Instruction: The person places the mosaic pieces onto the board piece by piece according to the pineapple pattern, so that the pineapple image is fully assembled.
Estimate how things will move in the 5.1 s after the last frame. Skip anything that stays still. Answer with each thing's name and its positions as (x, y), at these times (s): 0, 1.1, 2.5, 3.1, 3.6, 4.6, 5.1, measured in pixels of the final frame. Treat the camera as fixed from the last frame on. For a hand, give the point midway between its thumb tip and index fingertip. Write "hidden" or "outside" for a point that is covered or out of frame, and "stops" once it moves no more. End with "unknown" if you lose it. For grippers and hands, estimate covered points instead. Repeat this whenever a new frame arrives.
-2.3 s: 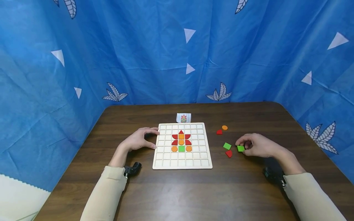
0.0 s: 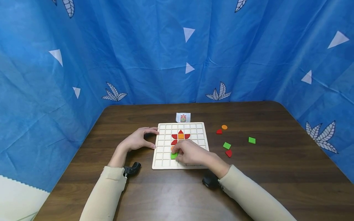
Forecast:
orange round tile: (224, 127) (224, 127) (224, 127) (224, 128) (213, 130) (183, 149) (182, 154)
right hand: (174, 158) (182, 146) (224, 126) (223, 126) (211, 131) (181, 152) (178, 157)

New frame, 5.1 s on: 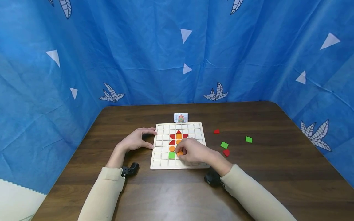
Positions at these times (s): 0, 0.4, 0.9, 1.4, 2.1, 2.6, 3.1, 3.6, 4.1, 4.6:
green square tile: (225, 145) (225, 145) (225, 145) (225, 145) (225, 145) (225, 145) (222, 143) (209, 141) (195, 148) (188, 154)
right hand: (177, 157) (176, 158) (177, 158) (194, 145) (227, 137) (225, 146) (222, 145) (209, 143) (195, 150) (187, 156)

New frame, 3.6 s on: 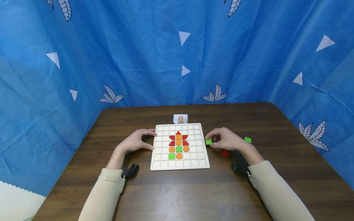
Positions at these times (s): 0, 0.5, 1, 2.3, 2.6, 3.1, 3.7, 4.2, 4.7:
green square tile: (209, 142) (194, 148) (187, 154) stops
red quarter-circle tile: (225, 153) hidden hidden hidden hidden hidden (225, 155) (222, 155) (210, 153)
right hand: (208, 144) (194, 151) (186, 157) (198, 150) (205, 150) (220, 155) (224, 157) (224, 158) (212, 157)

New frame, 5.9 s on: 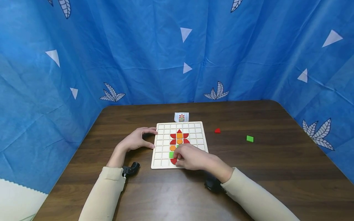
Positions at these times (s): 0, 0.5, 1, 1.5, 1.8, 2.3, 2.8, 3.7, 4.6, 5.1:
green square tile: (250, 139) (250, 139) (250, 139) (250, 139) (250, 139) (250, 139) (250, 139) (241, 138) (209, 143) (187, 152)
right hand: (175, 165) (174, 165) (179, 162) (196, 150) (207, 144) (237, 134) (250, 139) (242, 139) (209, 146) (186, 156)

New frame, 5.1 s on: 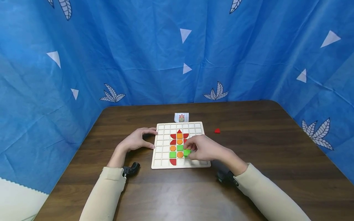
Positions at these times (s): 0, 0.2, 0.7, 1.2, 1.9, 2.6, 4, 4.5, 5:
green square tile: (187, 152) (184, 157) (180, 161) stops
red quarter-circle tile: (217, 131) (217, 131) (217, 131) (217, 131) (217, 131) (217, 132) (216, 138) (213, 138) (206, 143)
right hand: (186, 156) (182, 160) (180, 164) (184, 158) (211, 132) (215, 134) (215, 140) (212, 141) (203, 147)

